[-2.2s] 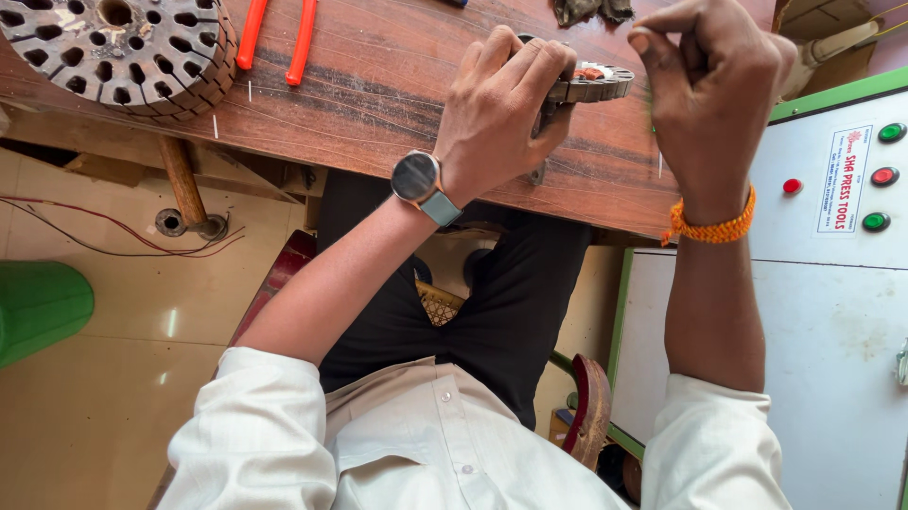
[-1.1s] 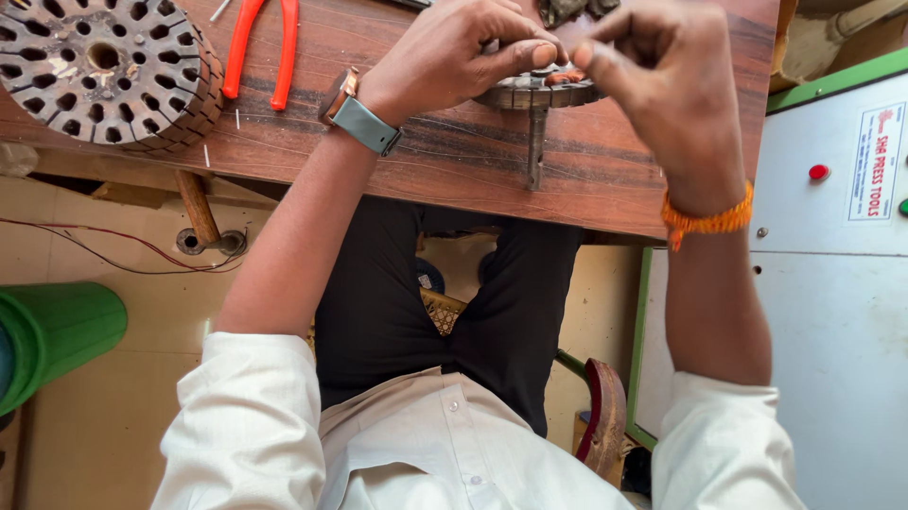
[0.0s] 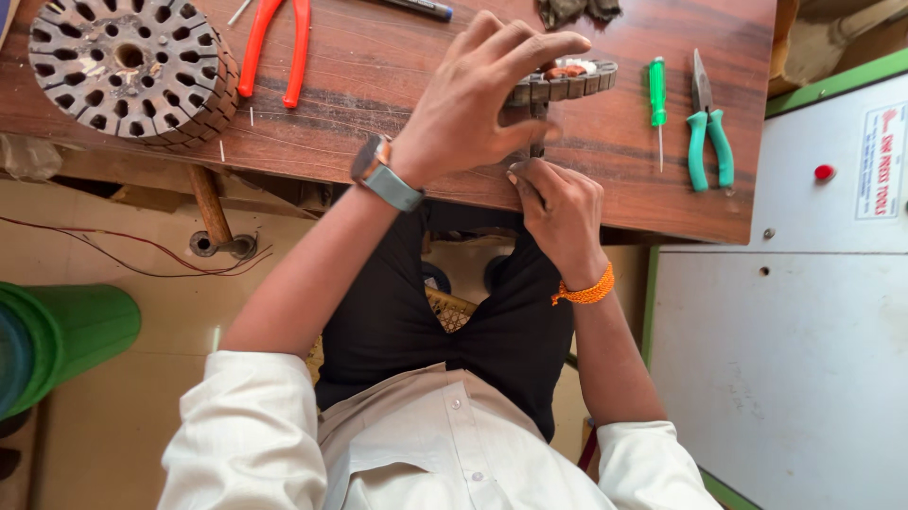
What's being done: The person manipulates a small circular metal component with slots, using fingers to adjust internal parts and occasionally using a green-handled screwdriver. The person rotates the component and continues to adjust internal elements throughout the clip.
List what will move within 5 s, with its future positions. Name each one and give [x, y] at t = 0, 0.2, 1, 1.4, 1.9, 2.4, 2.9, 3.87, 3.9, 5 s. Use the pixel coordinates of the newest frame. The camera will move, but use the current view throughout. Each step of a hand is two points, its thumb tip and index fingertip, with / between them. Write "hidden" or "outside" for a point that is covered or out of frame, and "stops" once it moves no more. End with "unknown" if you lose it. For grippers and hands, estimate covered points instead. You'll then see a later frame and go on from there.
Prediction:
left hand: [546, 123]/[571, 45] [557, 102]/[571, 49] [553, 107]/[555, 69] [556, 104]/[557, 69] [555, 103]/[552, 69] [555, 100]/[558, 62] [517, 46]/[589, 23] [561, 55]/[558, 60] [563, 53]/[560, 59] [563, 108]/[560, 52]
right hand: [522, 174]/[521, 173] [579, 174]/[564, 172] [612, 72]/[621, 76] [613, 53]/[612, 50] [621, 57]/[625, 57] outside outside [570, 94]/[584, 93] [573, 95]/[586, 96] [601, 195]/[598, 186]

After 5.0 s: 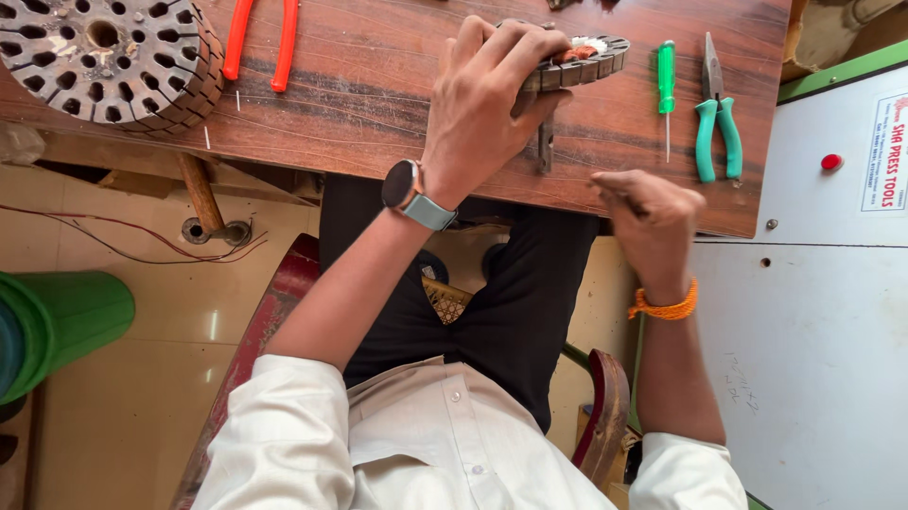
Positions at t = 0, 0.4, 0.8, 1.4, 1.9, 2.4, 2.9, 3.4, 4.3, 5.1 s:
left hand: [567, 94]/[566, 34] [557, 84]/[553, 41] [554, 87]/[556, 43] [561, 27]/outside [577, 33]/[581, 24] [552, 47]/[565, 31] [565, 42]/[575, 29] [558, 37]/[568, 24] [548, 88]/[550, 44] [549, 91]/[543, 63]
right hand: [604, 185]/[601, 176] [668, 52]/[677, 67] outside unknown

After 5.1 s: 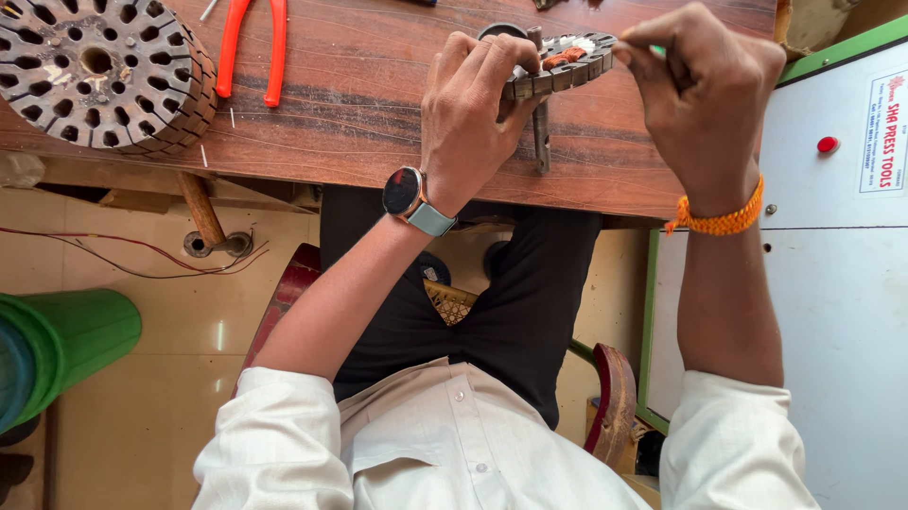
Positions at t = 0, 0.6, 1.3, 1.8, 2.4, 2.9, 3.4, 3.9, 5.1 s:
left hand: [540, 91]/[532, 64] [544, 94]/[536, 61] [547, 97]/[539, 54] [587, 29]/[569, 21] [549, 41]/[555, 25] [567, 96]/[564, 22] [545, 87]/[553, 35] [548, 92]/[552, 39] [505, 7]/[520, 20]
right hand: [622, 35]/[636, 45] [615, 32]/[634, 40] outside unknown

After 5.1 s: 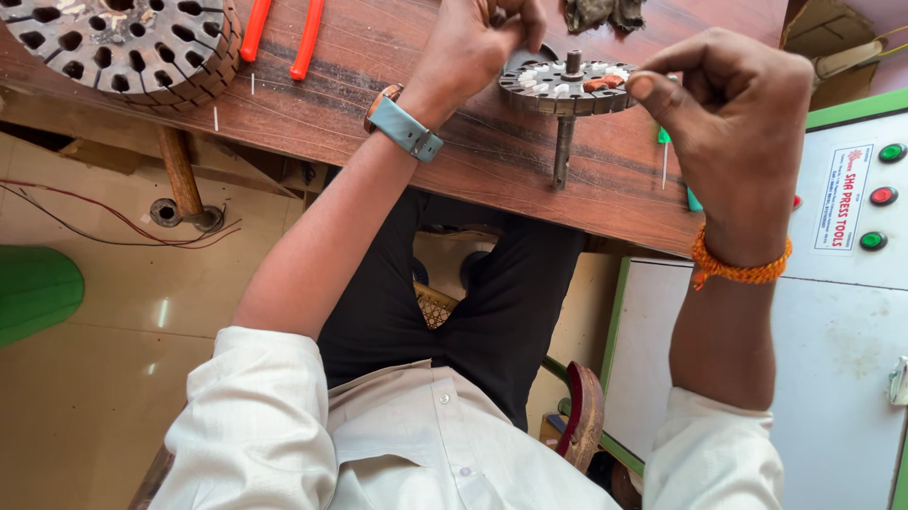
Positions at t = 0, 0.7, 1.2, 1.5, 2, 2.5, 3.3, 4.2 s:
slotted metal stator with shaft: [569, 89] [572, 96] [573, 92] [568, 88] [548, 92] [532, 98] [550, 105] [552, 105]
thin copper winding wire: hidden [605, 80] [581, 105] hidden hidden hidden hidden hidden
left hand: [535, 23]/[548, 39] [585, 72]/outside [565, 77]/[593, 9] [554, 107]/[572, 63] [531, 112]/[558, 67] [509, 112]/[532, 69] [531, 119]/[546, 73] [536, 124]/[551, 74]
right hand: [627, 70]/[640, 74] [615, 80]/[627, 84] [580, 129]/[590, 132] [533, 167]/[531, 168] [535, 152]/[536, 144] [521, 159]/[526, 150] [596, 127]/[601, 127] [578, 57]/[586, 48]

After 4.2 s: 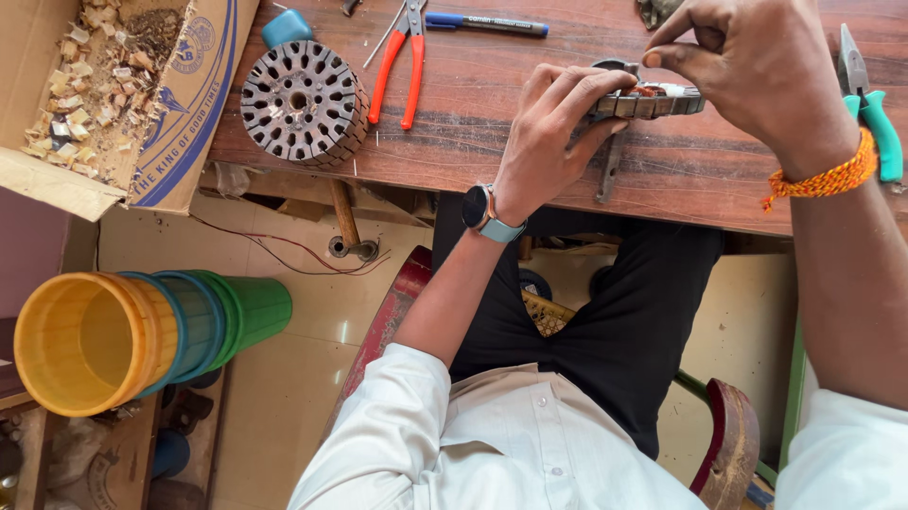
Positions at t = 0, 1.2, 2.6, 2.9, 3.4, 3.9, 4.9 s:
left hand: [623, 124]/[628, 75] [623, 83]/[634, 60] [641, 115]/[645, 61] [633, 109]/[636, 73] [640, 123]/[632, 76] [651, 67]/[661, 57] [651, 84]/[663, 73]
right hand: [655, 52]/[664, 42] [652, 14]/[672, 6] [705, 164]/[694, 165] [757, 88]/[765, 98] unknown

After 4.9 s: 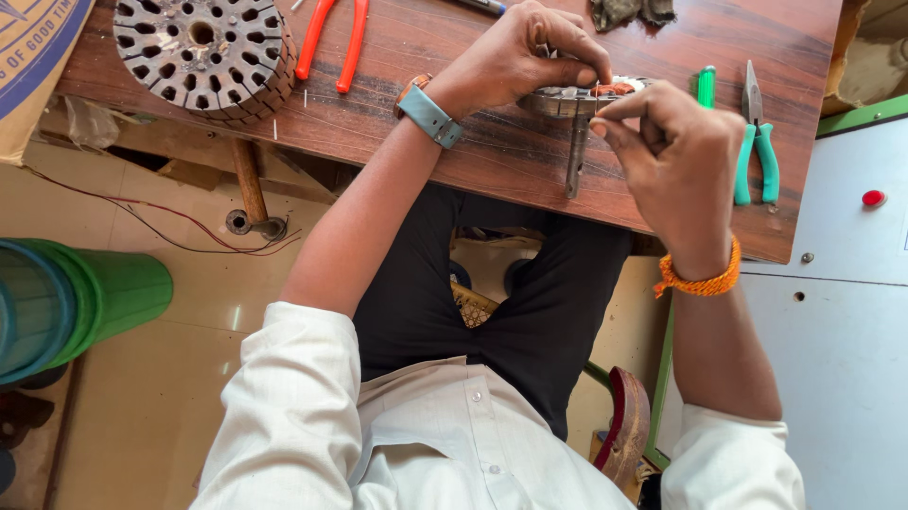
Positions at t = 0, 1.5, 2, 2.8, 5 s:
slotted metal stator with shaft: [583, 101] [599, 99] [591, 100] [600, 99] [604, 106]
left hand: [595, 86]/[607, 77] [605, 104]/[605, 50] [604, 58]/[615, 55] [597, 130]/[604, 63] [641, 73]/[591, 59]
right hand: [602, 118]/[613, 115] [642, 41]/[662, 52] [636, 67]/[646, 70] [585, 196]/[581, 195] [664, 7]/[667, 19]

